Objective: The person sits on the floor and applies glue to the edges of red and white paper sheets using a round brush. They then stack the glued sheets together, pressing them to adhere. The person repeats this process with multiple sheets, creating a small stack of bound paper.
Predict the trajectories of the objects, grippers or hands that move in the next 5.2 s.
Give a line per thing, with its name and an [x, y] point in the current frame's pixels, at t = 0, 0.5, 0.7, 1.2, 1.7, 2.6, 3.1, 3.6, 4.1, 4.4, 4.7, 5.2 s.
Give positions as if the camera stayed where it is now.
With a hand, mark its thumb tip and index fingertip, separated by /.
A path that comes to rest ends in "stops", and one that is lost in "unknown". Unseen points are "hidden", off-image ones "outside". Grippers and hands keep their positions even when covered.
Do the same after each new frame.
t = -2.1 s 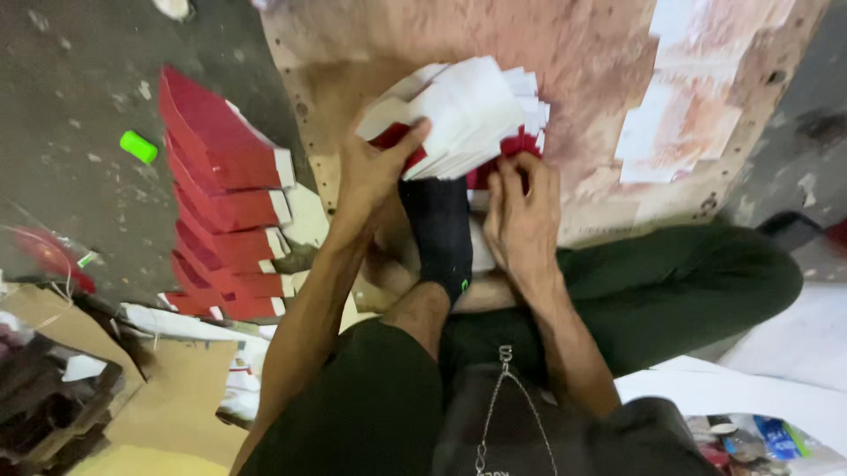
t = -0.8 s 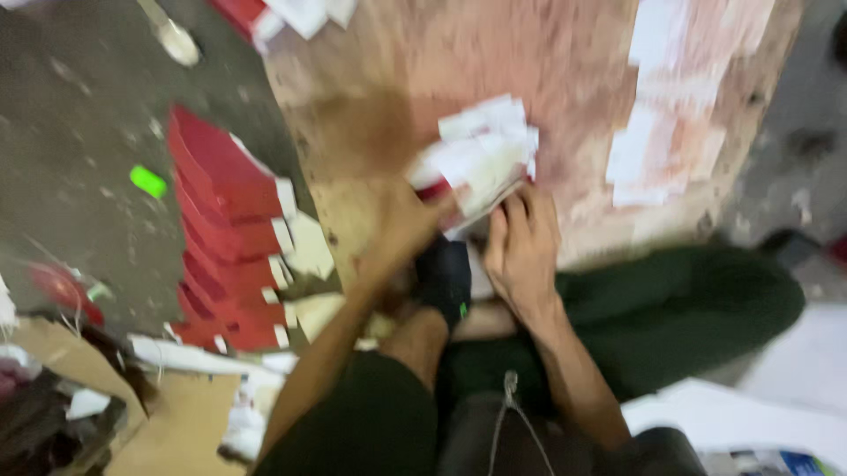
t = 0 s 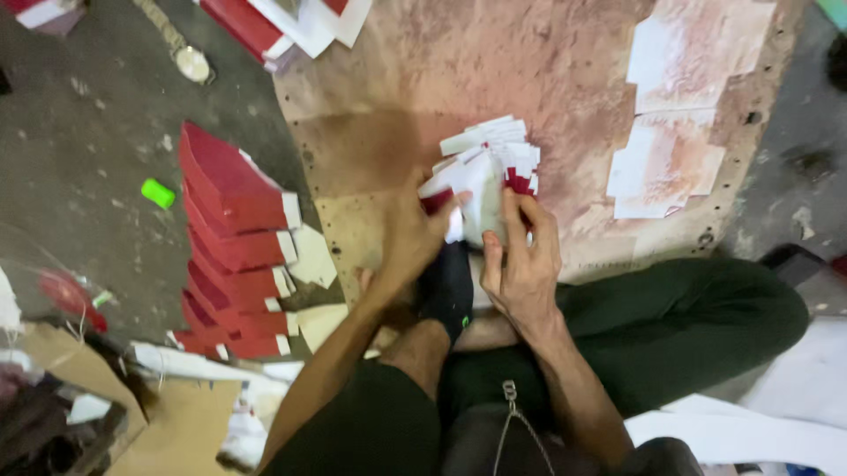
stack of red and white paper sheets: [510, 156] [510, 154] [511, 161] [504, 152] [505, 152] [502, 166] [491, 154] [489, 184] [489, 164] [494, 196] [500, 150] [487, 174]
fanned bunch of white and red sheets: [463, 193] [468, 194] [425, 148] [422, 151] [450, 150] [443, 172] hidden hidden hidden hidden hidden hidden
left hand: [446, 172]/[426, 159] [454, 178]/[437, 151] [436, 173]/[425, 156] [431, 172]/[422, 157] [444, 174]/[432, 169] [454, 182]/[438, 165] [484, 187]/[485, 147] [487, 214]/[484, 153] [474, 193]/[500, 105] [468, 176]/[459, 107] [429, 161]/[417, 134] [475, 180]/[480, 167]
right hand: [487, 214]/[500, 184] [485, 219]/[501, 184] [491, 222]/[505, 197] [479, 220]/[498, 194] [487, 225]/[498, 196] [495, 218]/[504, 197] [512, 203]/[504, 155] [494, 133]/[533, 72] [503, 204]/[530, 162] [501, 211]/[539, 152] [504, 187]/[547, 112] [501, 171]/[515, 145]

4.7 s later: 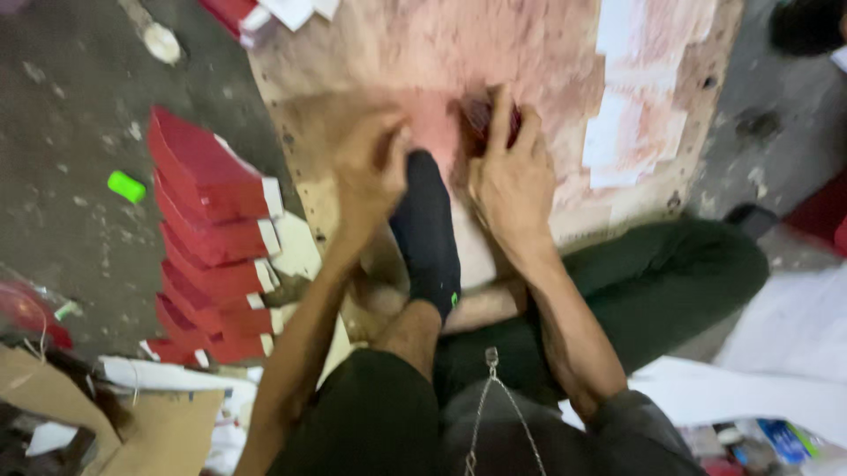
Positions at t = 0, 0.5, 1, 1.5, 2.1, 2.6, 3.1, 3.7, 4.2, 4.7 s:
stack of red and white paper sheets: [484, 122] [470, 151] [485, 142] [483, 138] [523, 143] [472, 118] [472, 121] [480, 133] [478, 161] [473, 153]
left hand: [412, 138]/[399, 110] [459, 159]/[463, 146] [495, 188]/[481, 89] [489, 190]/[480, 85] [497, 163]/[491, 134] [438, 161]/[437, 107] [481, 183]/[427, 81] [454, 126]/[455, 94] [449, 124]/[451, 100] [469, 158]/[453, 122]
right hand: [489, 160]/[530, 81] [484, 148]/[497, 121] [594, 172]/[545, 83] [538, 217]/[545, 95] [551, 145]/[550, 107] [506, 150]/[524, 100] [541, 177]/[545, 91] [471, 168]/[509, 92] [474, 160]/[529, 99] [474, 166]/[536, 119]

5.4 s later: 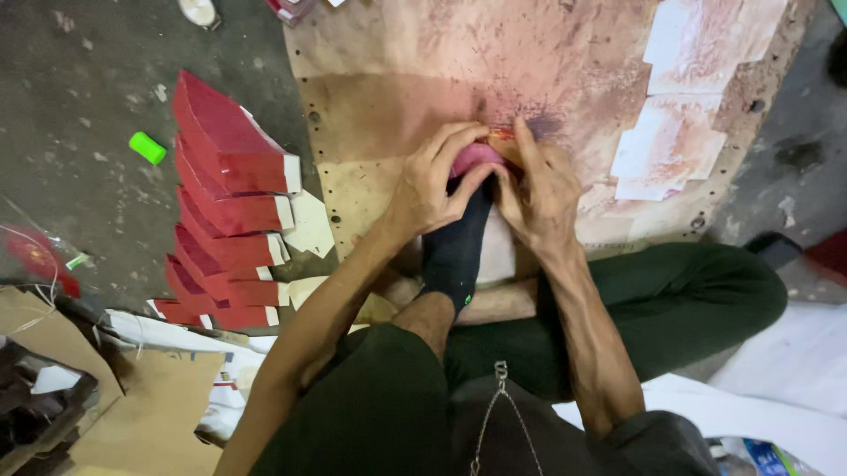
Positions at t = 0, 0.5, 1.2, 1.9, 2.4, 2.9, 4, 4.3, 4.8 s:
stack of red and white paper sheets: [482, 152] [482, 144] [477, 154] [488, 164] [501, 98] [508, 60] [544, 59] [554, 66] [564, 70]
left hand: [472, 153]/[472, 131] [471, 168]/[477, 129] [469, 150]/[478, 122] [483, 160]/[492, 131] [463, 141]/[469, 95] [436, 102]/[465, 59] [491, 74]/[507, 27] [515, 110]/[542, 67] [504, 111]/[534, 71]
right hand: [491, 162]/[515, 118] [507, 169]/[546, 108] [495, 152]/[512, 118] [499, 153]/[508, 109] [546, 122]/[575, 78] [566, 35]/outside [494, 102]/[588, 51] [560, 94]/[685, 49] [642, 99]/[831, 51]

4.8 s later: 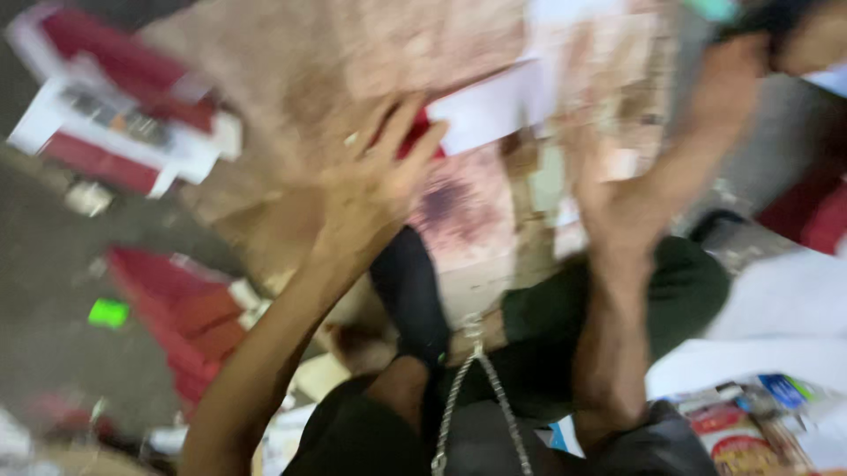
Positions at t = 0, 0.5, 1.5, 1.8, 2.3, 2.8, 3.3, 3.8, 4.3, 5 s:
stack of red and white paper sheets: [470, 112] [459, 101] [469, 103] [466, 129] [465, 119] [466, 125] [473, 114] [464, 105] [415, 106] [460, 120]
round brush with wooden top: [801, 29] outside [485, 152] [542, 105] [510, 156] [506, 155] [571, 146] [557, 122] [463, 56] [604, 35]
left hand: [427, 164]/[440, 123] [413, 152]/[420, 115] [443, 154]/[402, 89] [442, 164]/[403, 103] [434, 161]/[388, 97] [452, 169]/[414, 106] [447, 157]/[406, 93] [443, 150]/[399, 85] [442, 141]/[397, 69] [408, 159]/[408, 125]
right hand: [550, 122]/[710, 40] [819, 3]/outside [467, 155]/[503, 106] [514, 139]/[548, 95] [484, 167]/[514, 104] [493, 151]/[528, 102] [536, 142]/[569, 90] [533, 124]/[604, 74] [457, 110]/[487, 57] [452, 164]/[544, 65]

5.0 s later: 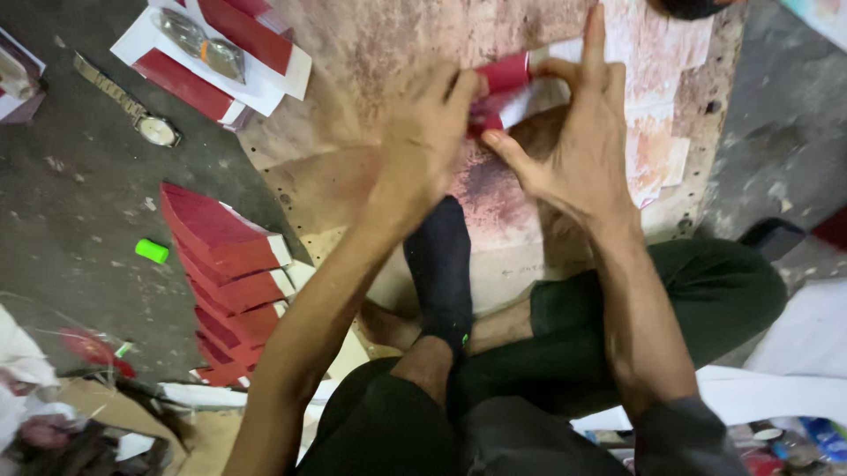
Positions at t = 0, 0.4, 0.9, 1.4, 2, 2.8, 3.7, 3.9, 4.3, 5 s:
stack of red and white paper sheets: [519, 86] [508, 88] [541, 85] [550, 82] [468, 168] [471, 163] [477, 188] [475, 187] [471, 183] [474, 171]
left hand: [458, 127]/[465, 90] [385, 142]/[364, 113] [480, 108]/[496, 57] [507, 99]/[511, 59] [458, 186]/[450, 151] [429, 189]/[453, 150] [468, 223]/[467, 176] [470, 221]/[467, 175] [476, 220]/[465, 174] [482, 223]/[468, 173]
right hand: [503, 132]/[616, 26] [499, 156]/[579, 47] [509, 182]/[558, 117] [516, 183]/[535, 168] [480, 183]/[494, 190] [549, 160]/[573, 156] [507, 156]/[518, 133] stops

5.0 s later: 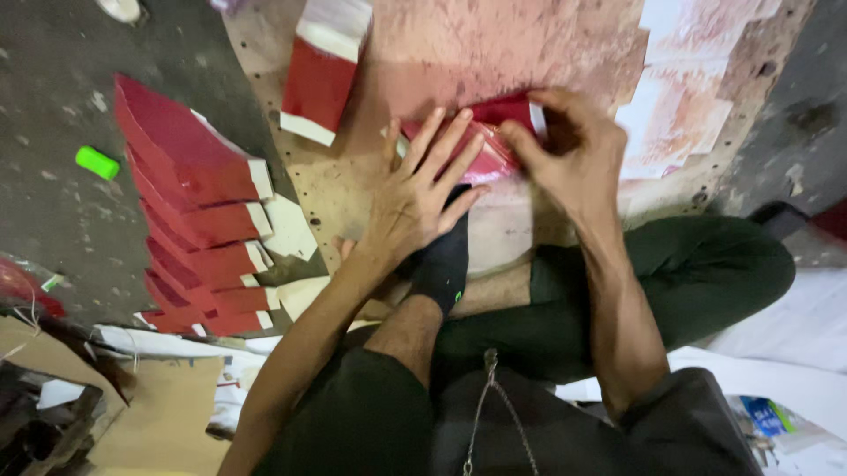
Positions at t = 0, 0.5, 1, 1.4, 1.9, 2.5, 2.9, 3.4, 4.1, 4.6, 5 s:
left hand: [481, 198]/[476, 139] [481, 196]/[473, 137] [478, 189]/[469, 134] [478, 188]/[469, 131] [484, 188]/[471, 129] [484, 186]/[469, 125] [479, 187]/[466, 129] [474, 189]/[462, 131] [475, 185]/[463, 129] [474, 185]/[458, 128] [472, 182]/[455, 125]
right hand: [522, 126]/[536, 105] [519, 121]/[535, 95] [509, 121]/[526, 101] [515, 116]/[529, 99] [508, 114]/[525, 84] [517, 108]/[530, 90] [508, 110]/[524, 85] [507, 118]/[522, 99] [499, 111]/[515, 90] [497, 120]/[512, 92] [493, 109]/[505, 86]

